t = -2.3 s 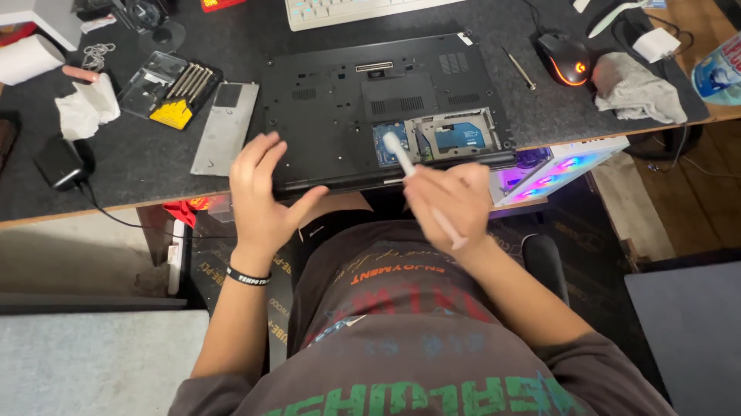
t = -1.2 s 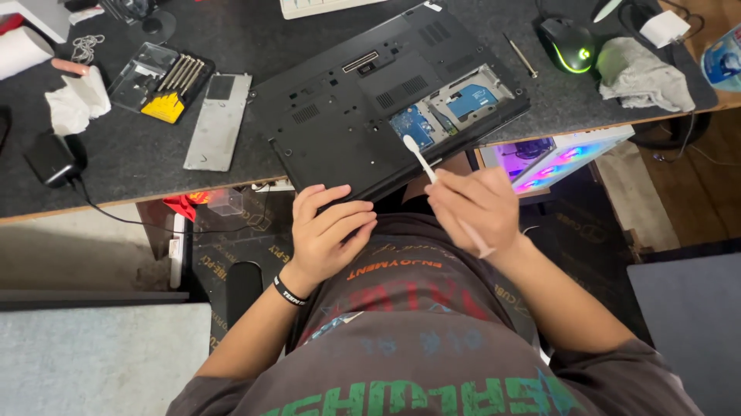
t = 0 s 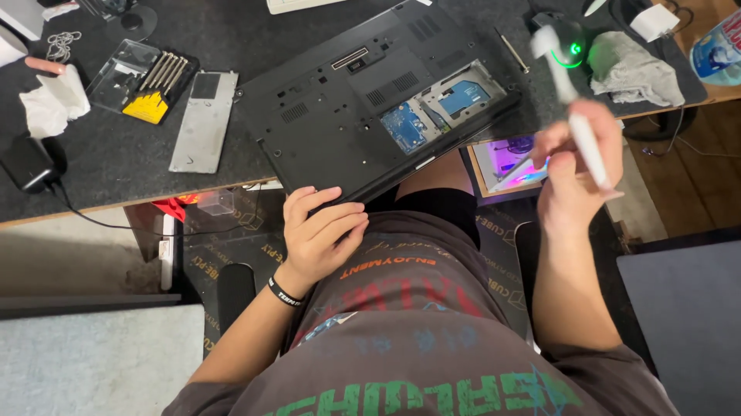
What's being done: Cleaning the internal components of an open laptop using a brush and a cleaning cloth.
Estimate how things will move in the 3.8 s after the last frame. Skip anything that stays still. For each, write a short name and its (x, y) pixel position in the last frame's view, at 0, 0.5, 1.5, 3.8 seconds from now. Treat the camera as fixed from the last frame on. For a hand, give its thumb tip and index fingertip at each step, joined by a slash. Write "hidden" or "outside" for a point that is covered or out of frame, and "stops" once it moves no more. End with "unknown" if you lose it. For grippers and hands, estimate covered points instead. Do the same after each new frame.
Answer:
white toothbrush: (577, 113) (524, 95) (426, 100) (234, 156)
left hand: (362, 216)/(363, 217) (356, 217)/(361, 214) (323, 199)/(308, 178) (291, 169)/(272, 180)
right hand: (561, 154)/(578, 107) (526, 126)/(532, 81) (434, 98)/(435, 90) unknown

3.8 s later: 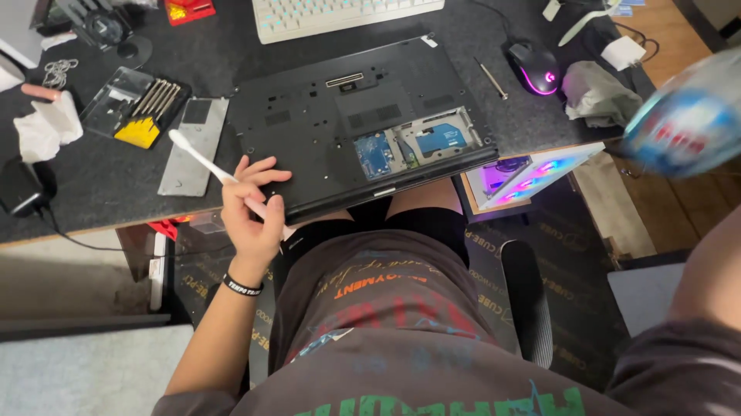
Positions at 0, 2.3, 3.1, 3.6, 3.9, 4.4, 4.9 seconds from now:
white toothbrush: (226, 180) (226, 188) (409, 174) (419, 145) (414, 157) (432, 158) (417, 162)
blue plastic bottle: hidden (713, 79) (671, 89) stops
left hand: (281, 192)/(263, 203) (279, 202)/(260, 199) (412, 299)/(404, 209) (321, 200)/(304, 170) (327, 208)/(312, 181) (329, 211)/(321, 193) (329, 212)/(322, 192)

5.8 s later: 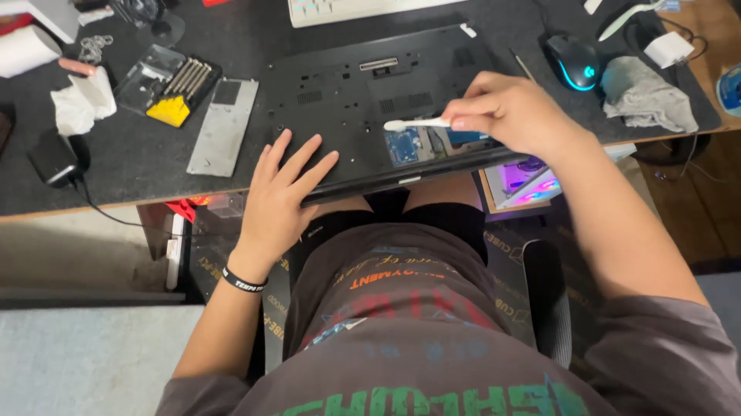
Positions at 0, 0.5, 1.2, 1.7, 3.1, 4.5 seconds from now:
white toothbrush: (442, 121) (460, 122) (468, 155) (457, 158) (515, 137) (487, 183)
left hand: (313, 202)/(334, 154) (319, 196)/(334, 158) (334, 209)/(357, 173) (372, 211)/(395, 202) (371, 221)/(386, 208) (375, 215)/(391, 211)
right hand: (458, 125)/(445, 115) (475, 127)/(463, 115) (487, 164)/(476, 147) (461, 172)/(462, 160) (526, 153)/(529, 136) (521, 210)/(487, 172)

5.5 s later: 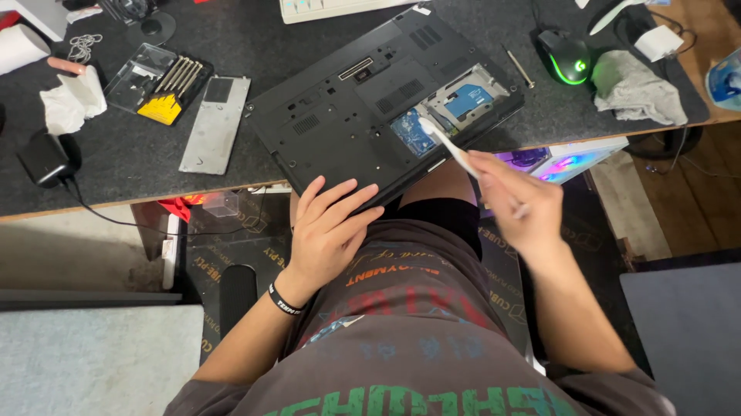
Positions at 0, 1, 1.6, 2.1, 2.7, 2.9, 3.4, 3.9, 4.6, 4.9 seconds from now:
white toothbrush: (469, 165) (465, 172) (459, 140) (429, 123) (471, 130) (467, 137) (456, 142) (451, 150) (470, 144) (458, 130)
left hand: (370, 212)/(384, 208) (352, 215)/(363, 213) (308, 207)/(316, 184) (308, 205)/(318, 182) (382, 256)/(399, 245) (392, 255)/(404, 245) (388, 245)/(400, 241) (386, 246)/(400, 243) (385, 246)/(399, 242) (340, 232)/(354, 227)
right hand: (486, 174)/(472, 159) (484, 182)/(471, 167) (507, 145)/(483, 143) (438, 129)/(439, 122) (482, 140)/(480, 122) (473, 146)/(470, 141) (461, 149)/(459, 145) (457, 160)/(455, 156) (471, 158)/(470, 154) (458, 136)/(461, 127)

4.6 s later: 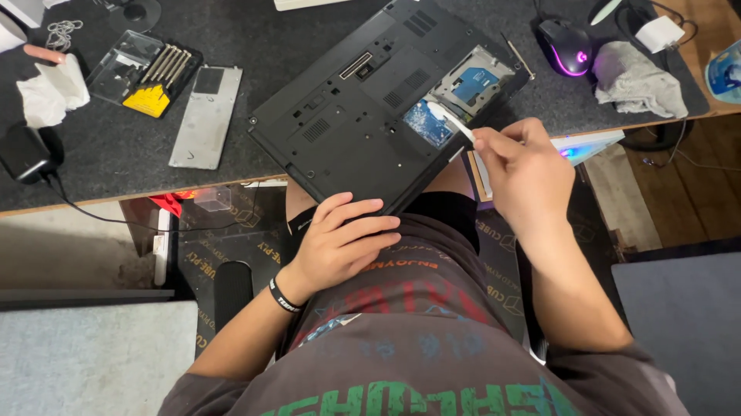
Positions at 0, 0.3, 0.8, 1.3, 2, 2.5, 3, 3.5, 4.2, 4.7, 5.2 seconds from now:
white toothbrush: (471, 136) (459, 122) (436, 104) (454, 103) (453, 133) (472, 122) (476, 128) (484, 132) (443, 101) (444, 117) (484, 119)
left hand: (386, 242)/(399, 237) (339, 227)/(353, 223) (312, 216)/(330, 209) (316, 217)/(332, 212) (424, 272)/(436, 265) (431, 248)/(441, 240) (427, 223)/(438, 180) (394, 225)/(416, 188) (310, 207)/(335, 176) (323, 206)/(337, 176) (339, 214)/(356, 197)
right hand: (472, 151)/(472, 147) (459, 129)/(463, 119) (447, 104)/(436, 101) (465, 100)/(451, 98) (465, 141)/(458, 151) (481, 129)/(481, 131) (486, 137)/(487, 134) (499, 137)/(497, 146) (450, 105)/(440, 95) (452, 118)/(443, 113) (503, 149)/(495, 120)

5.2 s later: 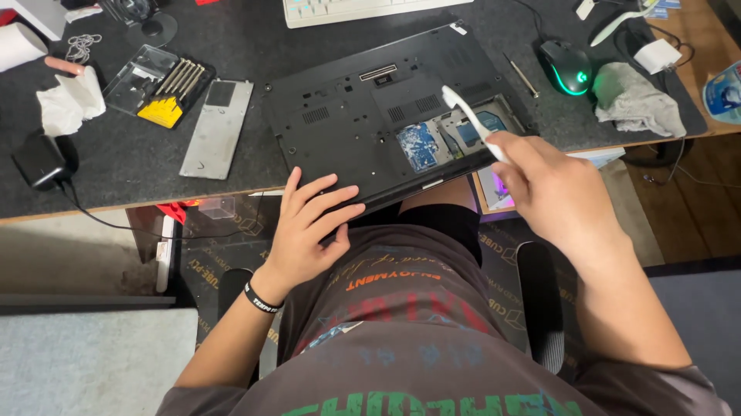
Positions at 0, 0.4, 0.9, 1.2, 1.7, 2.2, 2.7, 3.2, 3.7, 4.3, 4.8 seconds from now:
black laptop: (397, 119) (403, 120) (403, 122) (409, 127) (409, 131) (413, 133) (409, 133) (408, 127) (400, 129) stops
white toothbrush: (486, 136) (466, 161) (482, 164) (472, 167) (447, 174) (444, 167) (463, 167) (490, 182) (459, 186) (456, 189) (460, 178)
left hand: (343, 225)/(361, 209) (382, 255)/(408, 248) (353, 202)/(357, 146) (377, 225)/(383, 173) (416, 242)/(432, 206) (397, 250)/(408, 200) (377, 239)/(403, 189) (313, 207)/(351, 167) (326, 204)/(325, 141) outside outside
right hand: (505, 165)/(497, 137) (478, 185)/(467, 167) (453, 235)/(489, 149) (460, 199)/(476, 158) (427, 195)/(438, 171) (428, 195)/(429, 167) (462, 200)/(457, 176) (521, 218)/(496, 190) (488, 227)/(465, 199) (470, 229)/(460, 208) (458, 230)/(461, 199)

